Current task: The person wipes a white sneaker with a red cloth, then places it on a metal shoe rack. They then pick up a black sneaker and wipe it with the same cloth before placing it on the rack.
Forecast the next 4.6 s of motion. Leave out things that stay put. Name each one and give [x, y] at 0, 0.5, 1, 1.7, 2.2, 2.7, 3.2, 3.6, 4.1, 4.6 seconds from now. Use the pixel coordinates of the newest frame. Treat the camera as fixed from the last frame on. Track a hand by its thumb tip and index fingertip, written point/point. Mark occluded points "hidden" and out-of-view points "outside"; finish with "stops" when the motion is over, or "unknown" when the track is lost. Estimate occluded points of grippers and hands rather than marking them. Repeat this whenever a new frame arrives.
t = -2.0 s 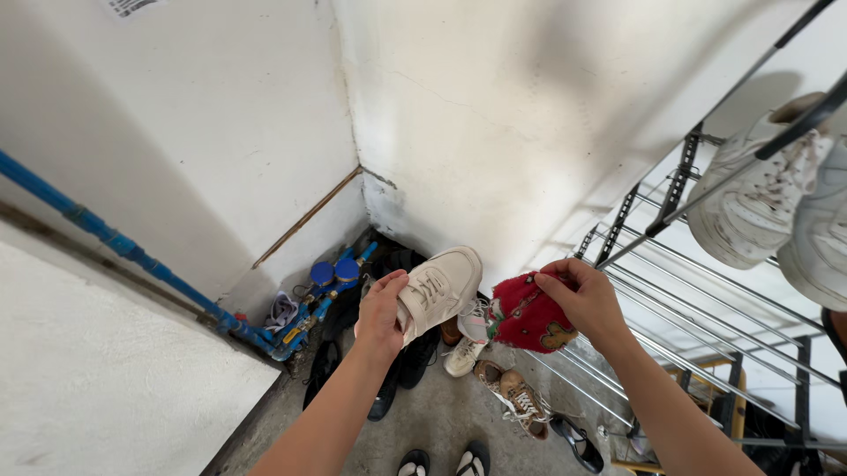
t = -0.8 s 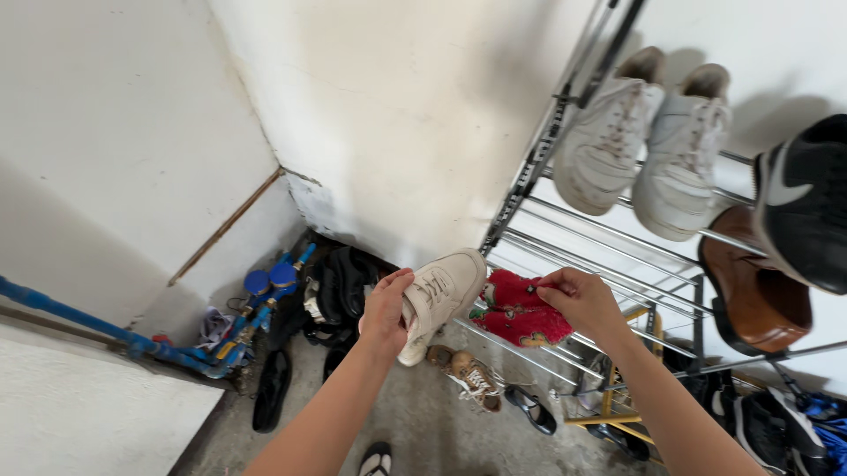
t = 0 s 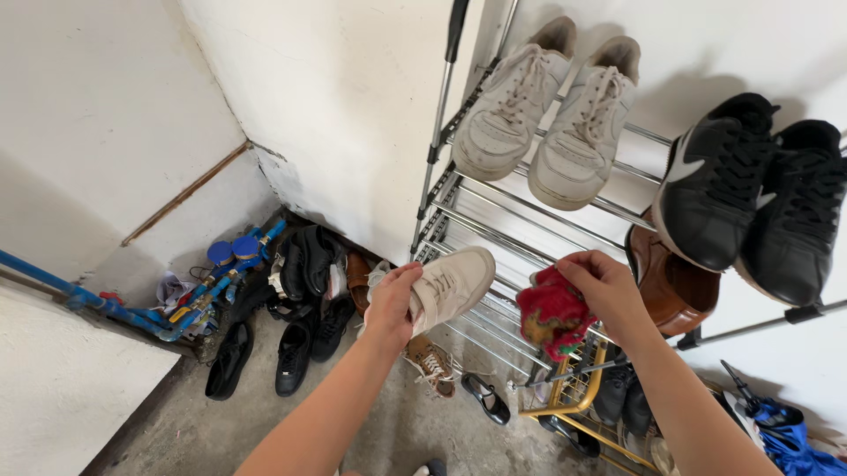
cream-white sneaker with strap: [443, 288] [449, 290] [416, 283] [408, 283] [417, 274] [399, 267] [390, 251] [378, 257] [381, 255] [411, 308]
red patterned cloth: [555, 313] [493, 271] [455, 277] [430, 272] [424, 307] [409, 299] [405, 305] [424, 293] [447, 287] [476, 298]
left hand: [417, 271]/[419, 265] [443, 266]/[440, 260] [399, 267]/[401, 261] [394, 266]/[397, 258] [400, 261]/[402, 252] [383, 254]/[387, 244] [350, 221]/[371, 225] [365, 222]/[371, 223] [375, 236]/[375, 226] [418, 288]/[418, 261]
right hand: [565, 266]/[562, 267] [468, 296]/[480, 266] [459, 239]/[471, 226] [428, 274]/[423, 252] [423, 275]/[433, 258] [417, 266]/[427, 254] [388, 279]/[403, 265] [364, 283]/[385, 274] [381, 283]/[389, 281] [456, 246]/[463, 249]

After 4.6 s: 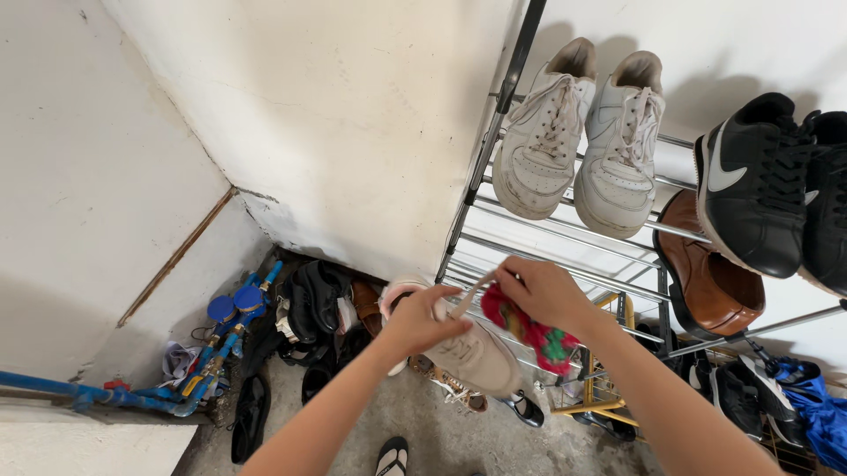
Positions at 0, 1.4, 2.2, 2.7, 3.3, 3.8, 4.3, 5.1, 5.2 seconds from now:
cream-white sneaker with strap: [461, 346] [449, 290] [488, 316] [491, 324] [516, 296] [490, 315] [474, 316] [462, 337] [460, 337]
red patterned cloth: [529, 327] [467, 328] [527, 315] [513, 310] [500, 340] [521, 317] [517, 300] [494, 280] [488, 306]
left hand: [466, 326]/[455, 294] [422, 284]/[434, 275] [459, 301]/[471, 292] [464, 301]/[481, 296] [469, 287]/[480, 290] [467, 295]/[473, 297] [433, 295]/[452, 300] [441, 315]/[453, 315] [436, 310]/[450, 308]
right hand: [499, 277]/[503, 276] [473, 323]/[483, 304] [535, 273]/[547, 277] [508, 306]/[527, 295] [487, 325]/[502, 309] [526, 286]/[543, 286] [520, 285]/[540, 277] [497, 295]/[510, 280] [479, 329]/[490, 315]

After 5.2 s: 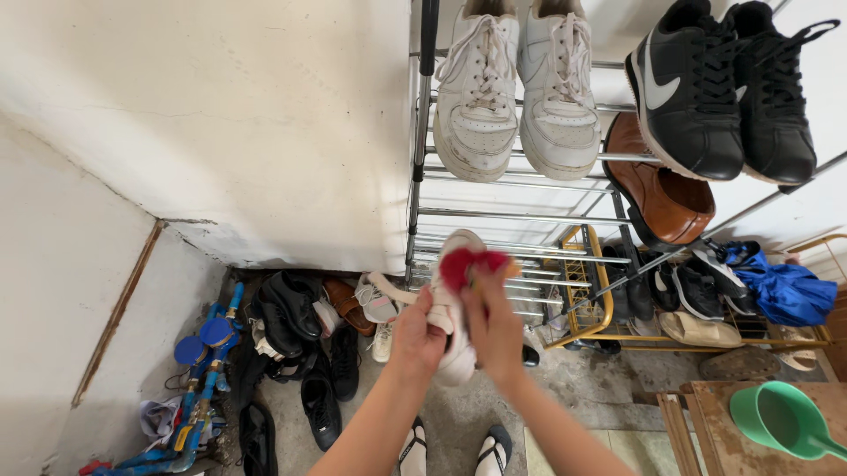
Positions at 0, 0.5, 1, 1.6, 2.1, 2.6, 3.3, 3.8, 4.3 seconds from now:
cream-white sneaker with strap: [453, 307] [489, 278] [520, 268] [513, 267] [467, 277] [428, 281] [474, 277] [491, 289] [547, 294]
red patterned cloth: [472, 270] [533, 287] [573, 259] [569, 256] [536, 253] [495, 254] [530, 308] [542, 283] [606, 259]
left hand: [421, 287]/[435, 281] [462, 288]/[464, 272] [445, 280]/[466, 278] [502, 276]/[514, 276] [474, 274]/[504, 262] [428, 284]/[457, 264] [471, 292]/[484, 275] [559, 313]/[552, 301] [637, 319]/[576, 290]
right hand: [469, 296]/[476, 277] [548, 226]/[538, 233] [572, 239]/[579, 227] [571, 246]/[569, 222] [527, 253]/[527, 253] [496, 247]/[506, 242] [546, 248]/[547, 246] [542, 284]/[547, 282] [599, 273]/[606, 257]

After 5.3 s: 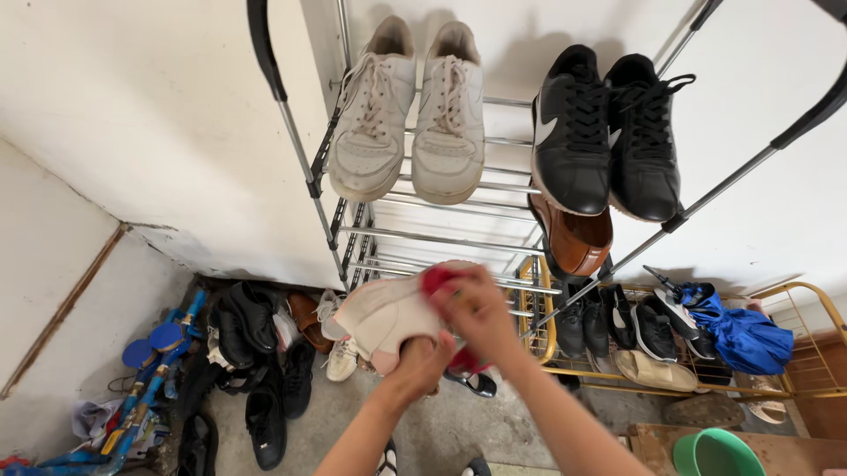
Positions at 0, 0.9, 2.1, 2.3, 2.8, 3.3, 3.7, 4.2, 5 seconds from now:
cream-white sneaker with strap: [400, 313] [373, 305] [395, 299] [387, 290] [415, 311] [441, 290] [443, 291] [431, 245] [452, 240]
red patterned cloth: [449, 294] [470, 312] [442, 274] [516, 271] [444, 294] [484, 279] [486, 250] [457, 339] [543, 283]
left hand: [455, 330]/[448, 354] [397, 335]/[409, 284] [455, 354]/[434, 310] [385, 301]/[414, 297] [400, 307]/[454, 286] [361, 296]/[438, 272] [384, 287]/[442, 276] [349, 251]/[420, 227] [369, 223]/[438, 216]
right hand: [441, 301]/[444, 291] [467, 266]/[477, 267] [438, 287]/[442, 270] [505, 255]/[513, 244] [437, 298]/[445, 280] [476, 278]/[488, 266] [477, 254]/[492, 242] [459, 306]/[470, 290] [569, 236]/[558, 245]

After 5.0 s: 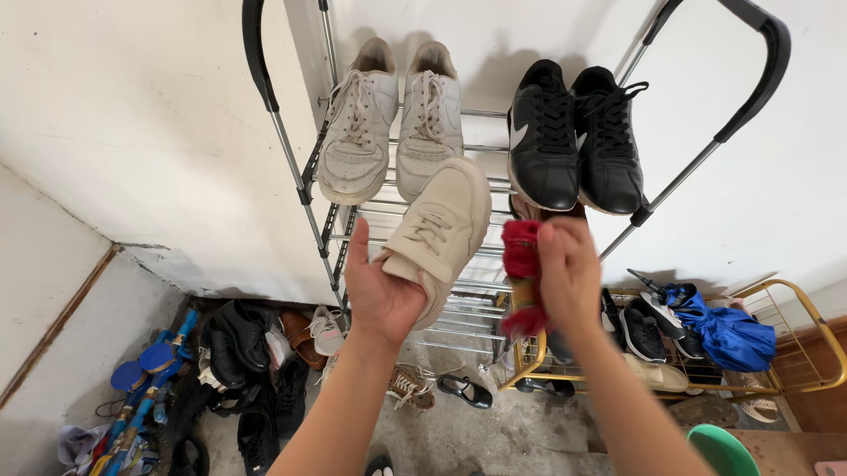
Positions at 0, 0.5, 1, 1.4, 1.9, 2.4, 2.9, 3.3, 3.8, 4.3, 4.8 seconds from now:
cream-white sneaker with strap: [437, 238] [445, 202] [453, 211] [473, 235] [463, 212] [458, 202] [484, 221] [479, 177] [494, 241] [499, 284] [452, 289]
red patterned cloth: [523, 278] [487, 322] [493, 313] [543, 283] [528, 275] [495, 209] [546, 195] [488, 282] [525, 259] [540, 269] [474, 337]
left hand: [358, 222]/[423, 216] [372, 209]/[429, 197] [357, 207]/[436, 191] [419, 201]/[471, 206] [460, 254]/[430, 241] [440, 194]/[435, 202] [478, 224]/[462, 222] [456, 200]/[444, 204] [487, 246]/[473, 251] [496, 288]/[482, 292] [431, 294]/[424, 300]
right hand: [545, 233]/[536, 242] [457, 265]/[469, 282] [462, 272]/[475, 281] [510, 211]/[499, 209] [517, 189]/[507, 190] [480, 233]/[503, 207] [544, 170]/[564, 151] [483, 295]/[491, 275] [519, 262]/[529, 240] [530, 237]/[546, 220] [474, 347]/[486, 322]

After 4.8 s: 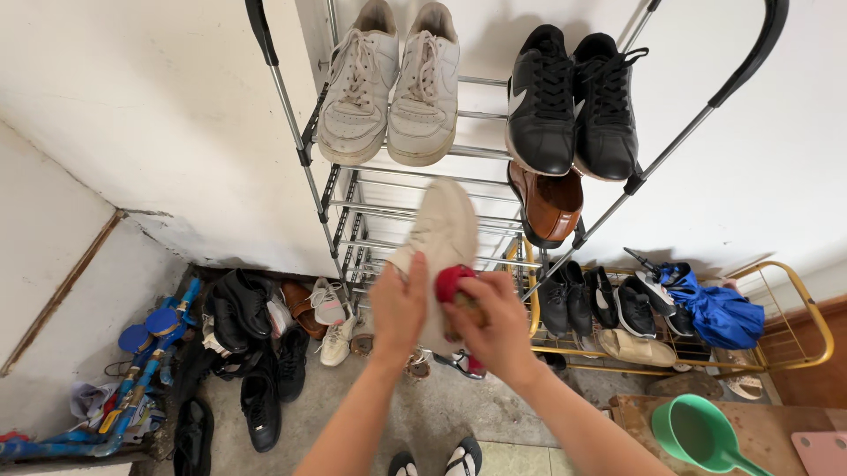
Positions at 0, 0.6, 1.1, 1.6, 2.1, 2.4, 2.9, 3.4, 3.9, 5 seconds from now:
cream-white sneaker with strap: [441, 251] [427, 265] [471, 294] [492, 293] [482, 256] [514, 280] [500, 278] [499, 293] [479, 260] [468, 289]
red patterned cloth: [459, 296] [442, 337] [512, 270] [524, 270] [520, 334] [543, 244] [523, 272] [515, 278] [501, 310] [527, 335]
left hand: [419, 255]/[413, 262] [408, 261]/[405, 267] [461, 282]/[445, 293] [480, 270]/[470, 280] [458, 249]/[452, 264] [496, 264]/[486, 286] [483, 266]/[473, 289] [487, 276]/[477, 294] [455, 248]/[455, 269] [482, 270]/[503, 273]
right hand: [459, 306]/[472, 281] [432, 317]/[436, 305] [504, 231]/[519, 220] [513, 263]/[523, 244] [500, 320]/[497, 299] [527, 230]/[537, 216] [512, 268]/[518, 252] [506, 272]/[512, 256] [501, 326]/[499, 304] [508, 286]/[518, 271]

